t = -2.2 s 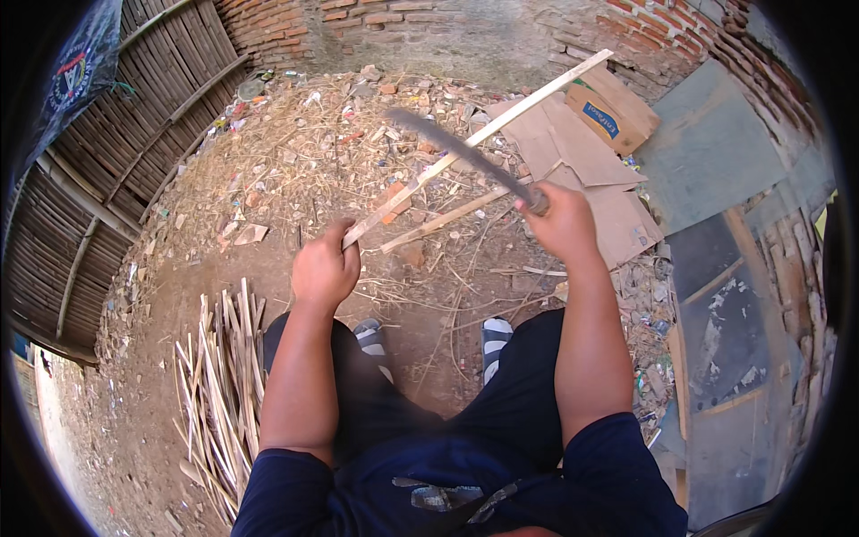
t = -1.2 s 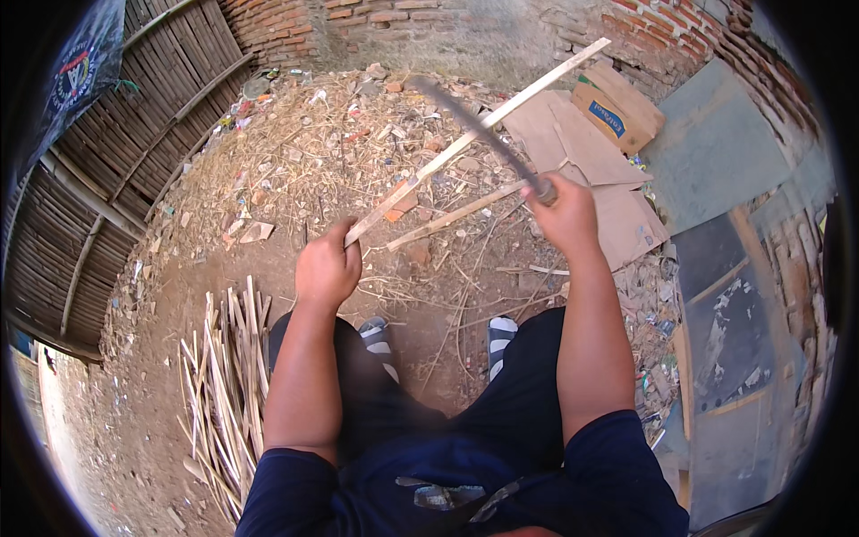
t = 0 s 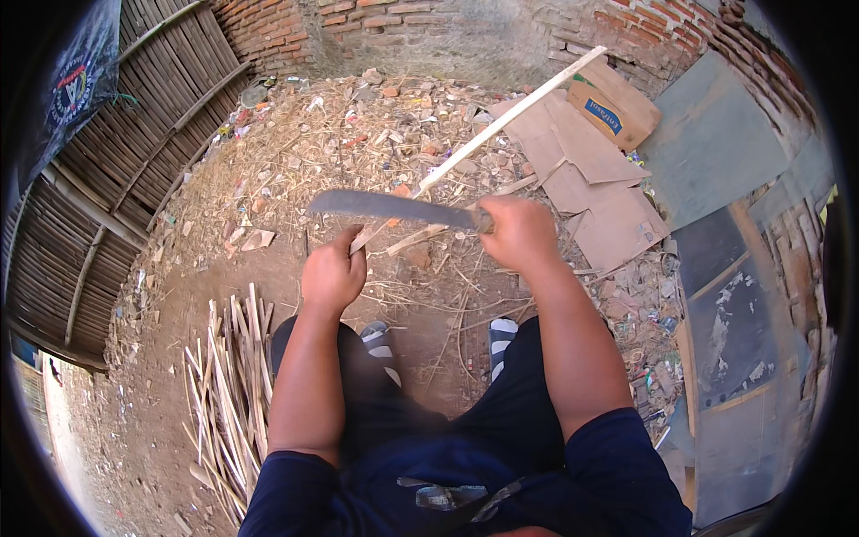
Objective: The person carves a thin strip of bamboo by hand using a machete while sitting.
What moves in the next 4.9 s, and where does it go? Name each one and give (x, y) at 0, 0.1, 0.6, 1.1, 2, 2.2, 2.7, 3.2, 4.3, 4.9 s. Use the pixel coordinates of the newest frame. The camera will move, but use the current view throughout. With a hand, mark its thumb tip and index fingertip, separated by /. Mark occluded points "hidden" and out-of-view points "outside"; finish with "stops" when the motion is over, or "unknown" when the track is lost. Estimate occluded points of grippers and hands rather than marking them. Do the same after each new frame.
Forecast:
long pale bamboo strip: (474, 144) (465, 139) (477, 145) (441, 139) (414, 144) (432, 139) (431, 120) (439, 90) (415, 125) (406, 119)
machete with wooden handle: (412, 209) (447, 163) (417, 217) (422, 141) (392, 199) (416, 183) (421, 135) (436, 94) (437, 111) (434, 111)
left hand: (355, 247)/(356, 228) (352, 247)/(352, 228) (355, 247)/(358, 230) (329, 254)/(330, 237) (316, 270)/(318, 254) (334, 262)/(337, 248) (325, 260)/(326, 243) (333, 243)/(331, 230) (302, 273)/(303, 255) (308, 267)/(309, 257)
right hand: (488, 222)/(488, 208) (508, 203)/(513, 191) (482, 228)/(488, 212) (467, 191)/(477, 186) (449, 219)/(461, 204) (470, 218)/(483, 206) (466, 189)/(490, 179) (469, 168)/(496, 161) (469, 175)/(488, 158) (476, 168)/(499, 161)

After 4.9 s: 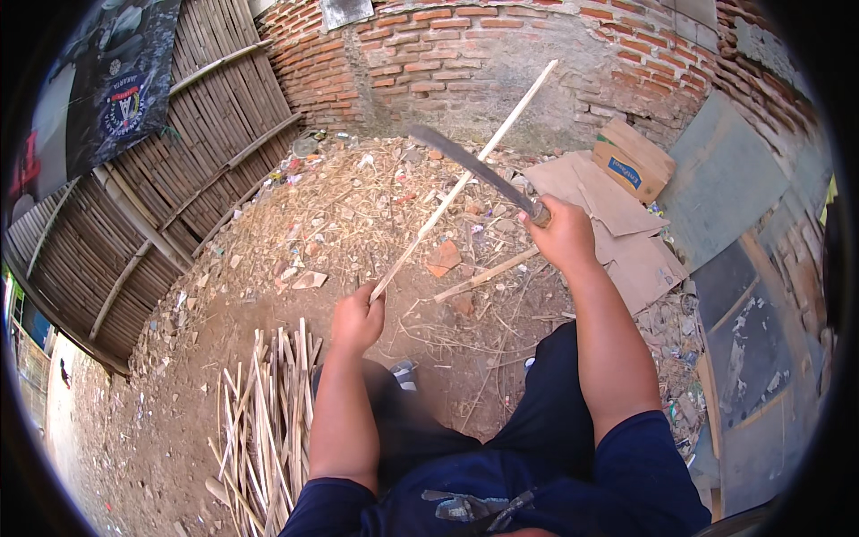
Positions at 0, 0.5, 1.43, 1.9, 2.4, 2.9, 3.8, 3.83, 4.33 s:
machete with wooden handle: (487, 175) (487, 171) (434, 254) (445, 223) (457, 205) (465, 193) (423, 282) (423, 281) (429, 269)
right hand: (519, 219)/(535, 214) (517, 221)/(531, 215) (497, 265)/(503, 252) (503, 249)/(511, 237) (505, 243)/(514, 234) (505, 235)/(516, 225) (493, 277)/(494, 263) (491, 277)/(491, 264) (498, 277)/(494, 262)

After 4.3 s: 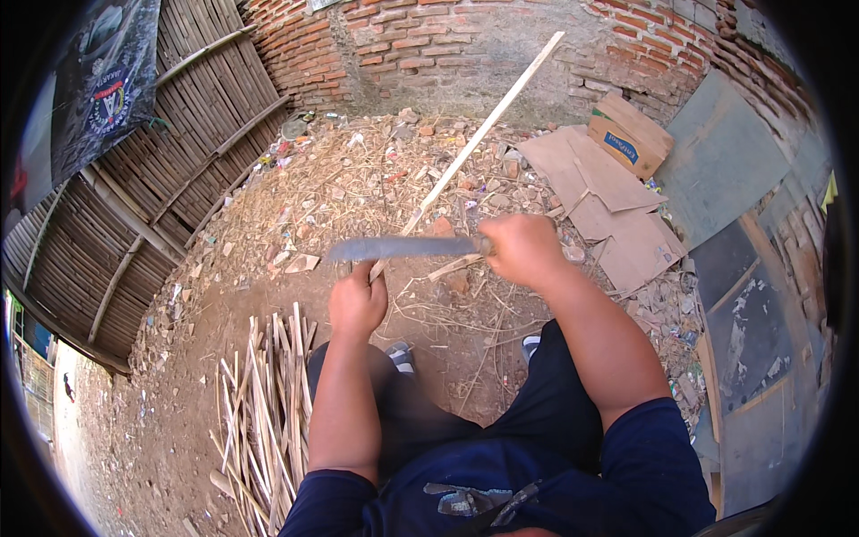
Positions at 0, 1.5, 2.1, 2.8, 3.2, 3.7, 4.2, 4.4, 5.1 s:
long pale bamboo strip: (463, 154) (438, 150) (441, 148) (452, 156) (458, 160) (455, 163) (456, 156) (464, 153) (463, 153)
machete with wooden handle: (421, 247) (411, 260) (410, 260) (434, 201) (424, 237) (448, 186) (450, 181) (418, 256) (418, 252)
right hand: (494, 254)/(489, 239) (482, 257)/(480, 243) (482, 253)/(475, 239) (494, 226)/(495, 216) (487, 242)/(486, 230) (497, 221)/(501, 209) (500, 216)/(505, 202) (484, 249)/(479, 235) (486, 249)/(484, 238)

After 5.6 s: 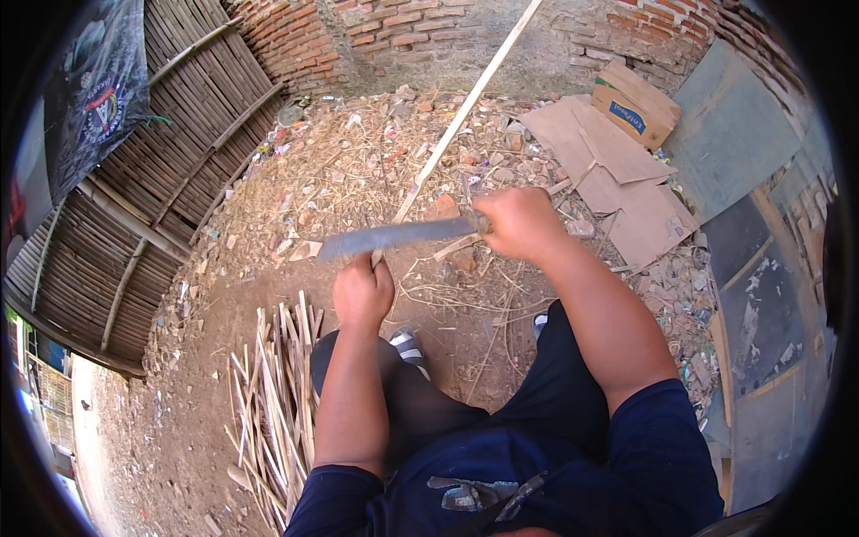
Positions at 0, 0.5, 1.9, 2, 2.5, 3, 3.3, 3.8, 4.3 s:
machete with wooden handle: (416, 232) (439, 187) (431, 220) (439, 181) (432, 201) (419, 236) (449, 157) (429, 184) (416, 229)
right hand: (489, 227)/(480, 214) (510, 210)/(501, 189) (494, 225)/(498, 204) (504, 203)/(509, 187) (501, 208)/(499, 192) (496, 225)/(487, 208) (516, 192)/(517, 176) (503, 204)/(497, 186) (490, 222)/(476, 205)

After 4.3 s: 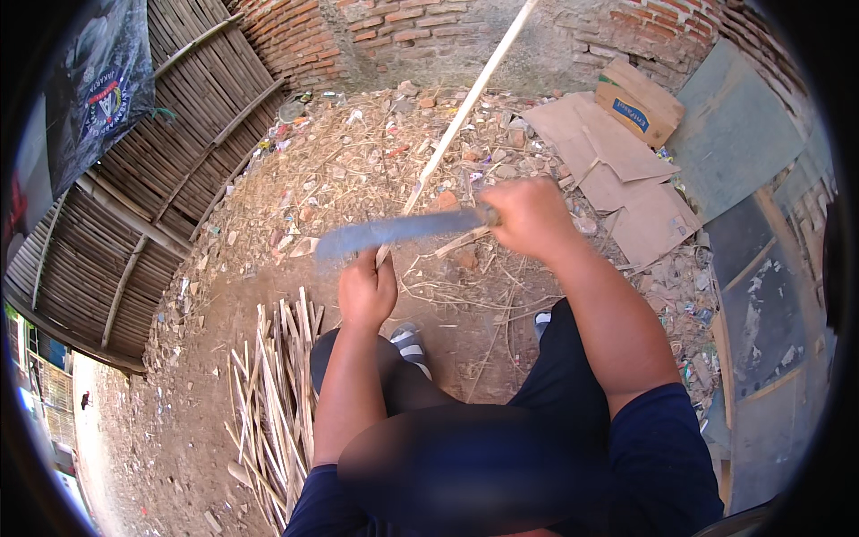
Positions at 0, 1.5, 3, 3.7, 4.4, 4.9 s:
machete with wooden handle: (417, 226) (463, 139) (423, 223) (430, 229) (424, 236) (463, 165)
right hand: (492, 219)/(478, 202) (509, 181)/(520, 167) (484, 228)/(490, 209) (493, 224)/(496, 206) (493, 225)/(490, 212) (516, 195)/(525, 181)

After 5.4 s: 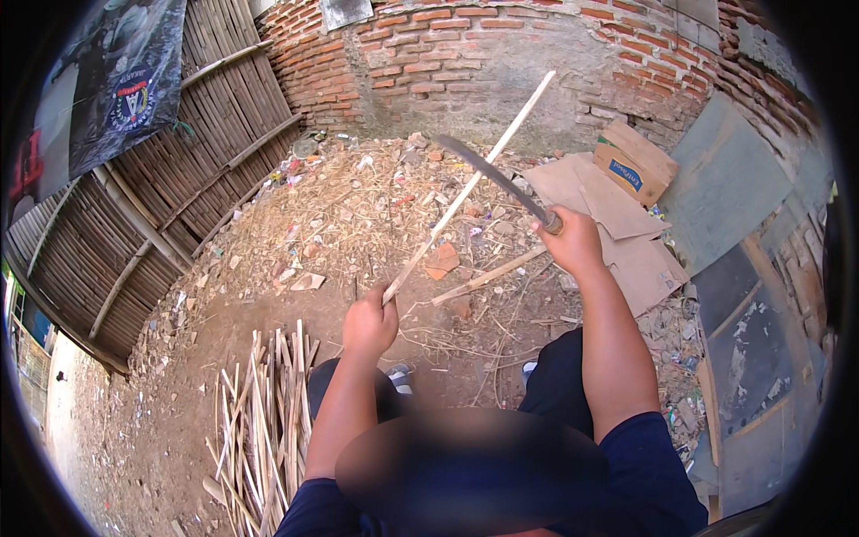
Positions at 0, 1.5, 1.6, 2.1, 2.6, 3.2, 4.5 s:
machete with wooden handle: (506, 183) (440, 278) (427, 291) (450, 246) (491, 188) (504, 177) (481, 195)
right hand: (534, 226)/(545, 214) (496, 279)/(496, 268) (490, 284)/(483, 275) (502, 266)/(505, 251) (519, 232)/(529, 225) (533, 219)/(542, 210) (517, 237)/(525, 223)

